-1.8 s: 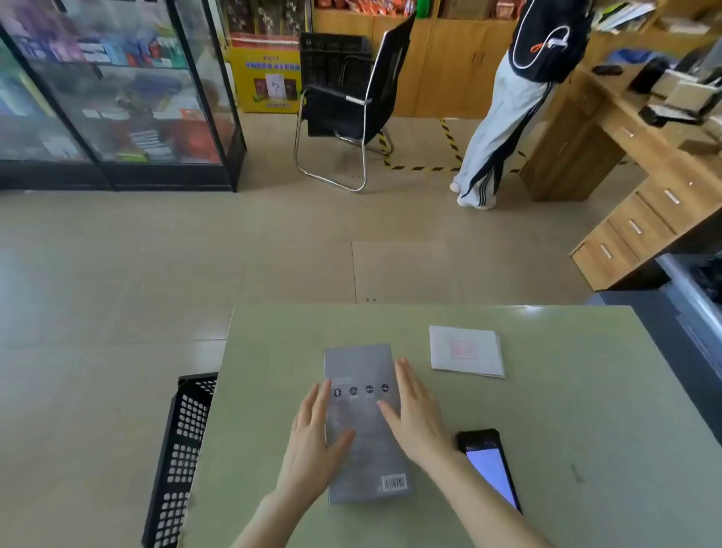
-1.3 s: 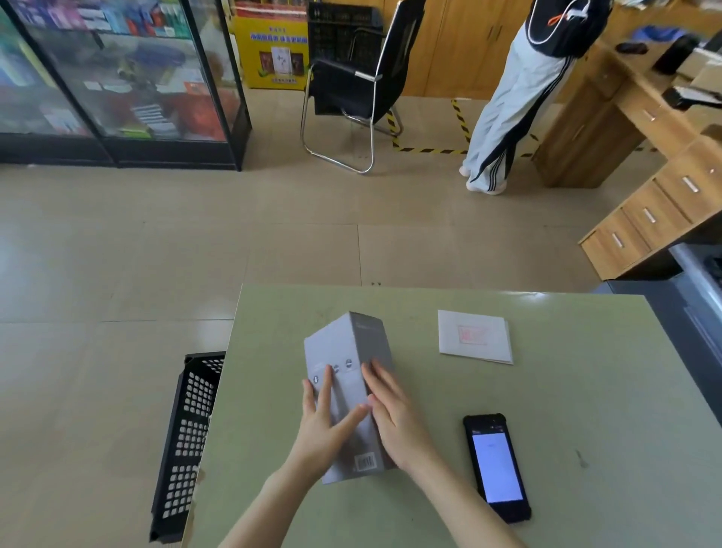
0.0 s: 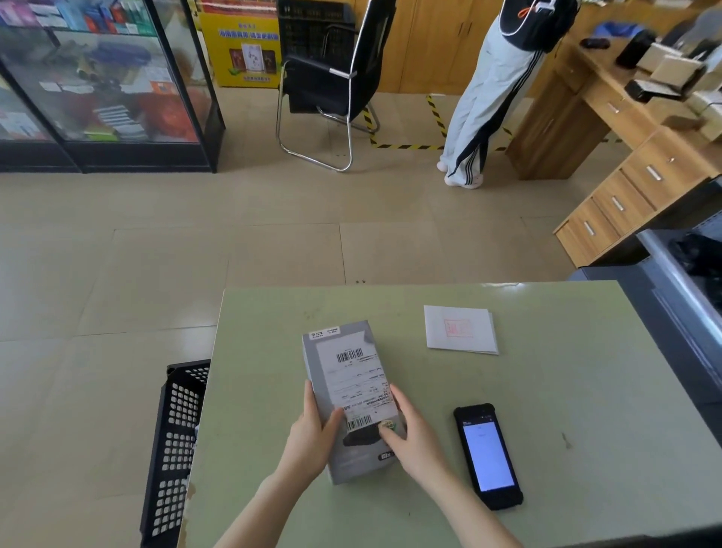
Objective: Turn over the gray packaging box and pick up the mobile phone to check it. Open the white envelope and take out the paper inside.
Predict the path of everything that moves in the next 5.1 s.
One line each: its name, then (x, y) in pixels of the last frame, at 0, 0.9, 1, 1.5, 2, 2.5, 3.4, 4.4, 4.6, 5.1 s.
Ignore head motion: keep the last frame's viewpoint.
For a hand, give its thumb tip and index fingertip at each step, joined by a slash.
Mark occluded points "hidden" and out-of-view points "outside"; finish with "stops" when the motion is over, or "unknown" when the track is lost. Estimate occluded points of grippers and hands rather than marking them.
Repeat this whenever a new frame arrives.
gray packaging box: (353, 400) (342, 393) (341, 394) (336, 383) (331, 362) (329, 357) (345, 381) (373, 398) (377, 401) (376, 376)
black mobile phone: (487, 455) (486, 452) (485, 453) (478, 453) (463, 407) (463, 401) (482, 457) (477, 454) stops
left hand: (338, 407)/(314, 373) (333, 452)/(340, 361) (333, 452)/(341, 361) (319, 437)/(335, 350) (305, 406)/(338, 324) (305, 401)/(342, 322) (368, 435)/(331, 360) (361, 435)/(357, 379) (369, 395)/(356, 363) (430, 318)/(434, 300)
right hand: (381, 427)/(389, 384) (461, 455)/(496, 411) (464, 461)/(498, 421) (466, 480)/(495, 441) (476, 442)/(465, 373) (475, 436)/(465, 365) (466, 481)/(499, 457) (400, 428)/(408, 397) (426, 407)/(432, 390) (437, 337)/(450, 328)

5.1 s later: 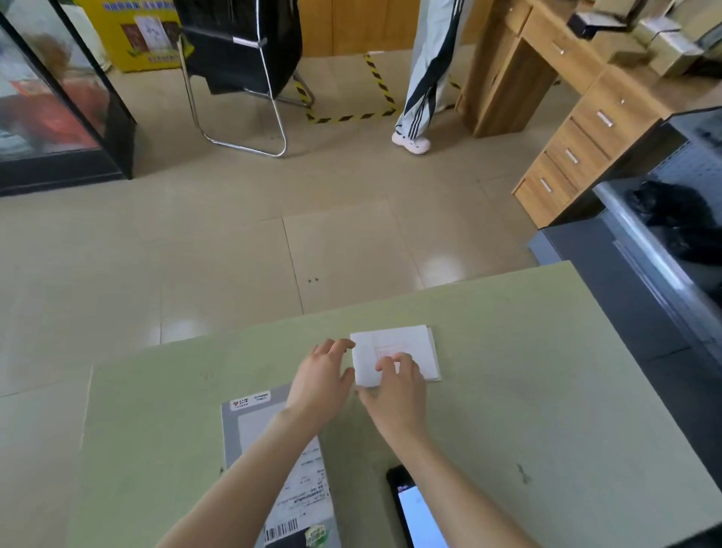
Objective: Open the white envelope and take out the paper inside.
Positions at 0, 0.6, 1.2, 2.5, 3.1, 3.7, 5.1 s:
white label with red stamp: (394, 353) (392, 350) (399, 361) (413, 349) (478, 412) (467, 393) (498, 378)
left hand: (346, 365)/(351, 338) (338, 355)/(345, 336) (359, 360)/(364, 346) (372, 371)/(384, 345) (420, 376)/(432, 348) (401, 400)/(410, 362) (420, 379)/(419, 347)
right hand: (361, 384)/(378, 365) (361, 368)/(369, 366) (374, 384)/(377, 389) (460, 344)/(455, 339) (510, 412)/(513, 396) (492, 370)/(505, 359) (533, 383)/(533, 377)

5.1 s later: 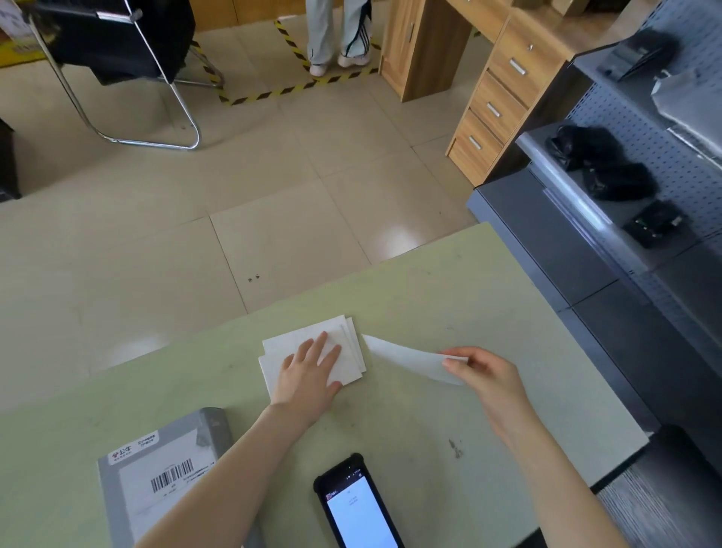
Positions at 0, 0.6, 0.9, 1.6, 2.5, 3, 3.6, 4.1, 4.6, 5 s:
white label with red stamp: (415, 360) (269, 388) (139, 504) outside outside outside outside (191, 522) (157, 511) (134, 521)
left hand: (339, 377)/(338, 341) (220, 400)/(201, 374) (95, 514)/(104, 496) outside outside outside outside outside outside outside
right hand: (444, 363)/(442, 356) (369, 401)/(324, 407) outside/(94, 528) outside outside outside outside/(150, 541) (246, 501)/(269, 489) (223, 491)/(215, 504) (191, 508)/(185, 514)

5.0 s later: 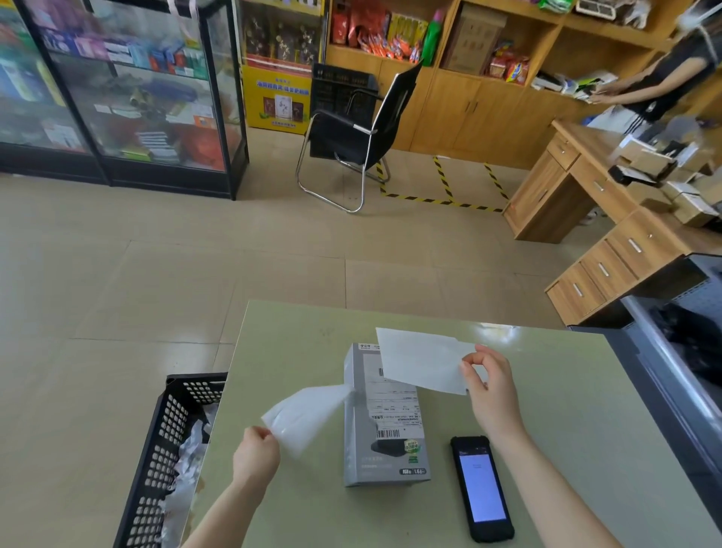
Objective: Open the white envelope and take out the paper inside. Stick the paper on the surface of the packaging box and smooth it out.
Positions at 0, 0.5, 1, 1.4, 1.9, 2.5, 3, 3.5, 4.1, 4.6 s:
white label with red stamp: (425, 360) (401, 341) (422, 355) (426, 351) (442, 365) (426, 369) (445, 350) (417, 354) (395, 384) (390, 393)
left hand: (264, 440)/(268, 437) (343, 416)/(318, 388) (373, 436)/(357, 381) (400, 406)/(361, 377) (374, 401)/(375, 369) (434, 443)/(377, 369) (398, 419)/(371, 366) (372, 387)/(367, 375) (375, 383)/(375, 360) (372, 398)/(368, 361)
right hand: (463, 364)/(459, 365) (443, 362)/(445, 354) (436, 368)/(428, 367) (448, 368)/(419, 372) (462, 383)/(441, 381) (448, 394)/(436, 395) (482, 373)/(474, 372) (458, 385)/(452, 378) (431, 410)/(439, 386) (410, 400)/(415, 387)

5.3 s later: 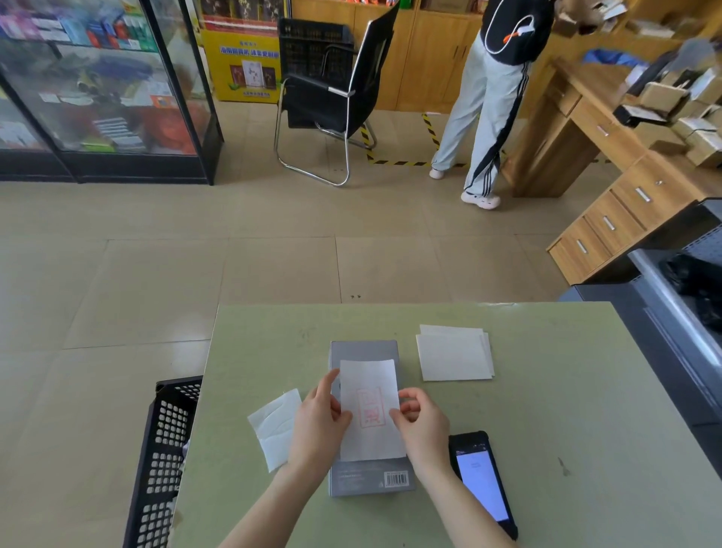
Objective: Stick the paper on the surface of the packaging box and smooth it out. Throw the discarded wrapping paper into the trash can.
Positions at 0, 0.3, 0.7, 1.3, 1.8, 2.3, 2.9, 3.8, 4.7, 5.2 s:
translucent white backing paper: (275, 427) (275, 427) (275, 427) (275, 427) (275, 427) (275, 424) (259, 421) outside (81, 521) (77, 524)
left hand: (344, 412)/(338, 369) (348, 412)/(337, 367) (364, 403)/(358, 364) (364, 508)/(364, 453) (314, 457)/(305, 419) (252, 452)/(255, 420) (260, 443)/(256, 403) outside/(145, 535) outside/(7, 526) (42, 543)/(41, 503)
right hand: (391, 412)/(393, 401) (386, 414)/(394, 395) (377, 394)/(376, 359) (381, 486)/(378, 437) (344, 470)/(339, 434) (283, 441)/(286, 403) (259, 443)/(272, 403) outside (110, 507)/(106, 486) (111, 494)/(131, 463)

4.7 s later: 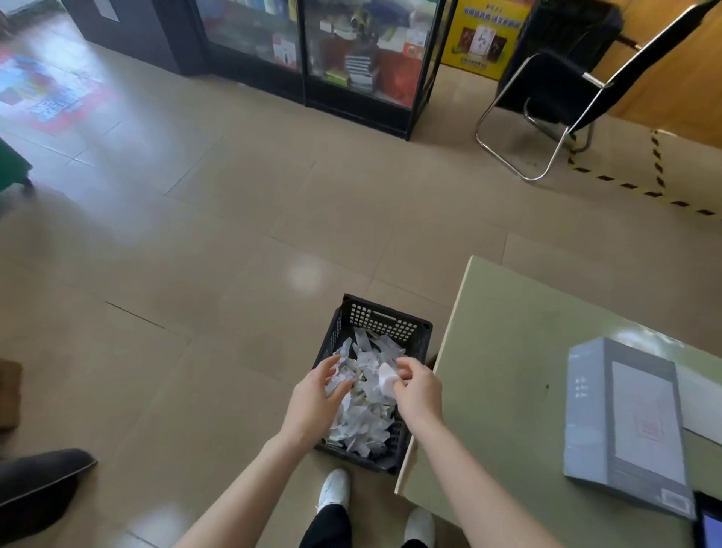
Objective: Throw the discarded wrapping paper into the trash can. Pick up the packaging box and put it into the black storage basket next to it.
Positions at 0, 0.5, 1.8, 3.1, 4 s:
gray packaging box: (630, 425) (630, 425) (647, 424) hidden hidden
left hand: (351, 378)/(340, 355) (368, 380)/(360, 351) (637, 434)/(612, 388) unknown
right hand: (402, 381)/(396, 363) (410, 371)/(419, 355) (687, 425)/(678, 423) unknown

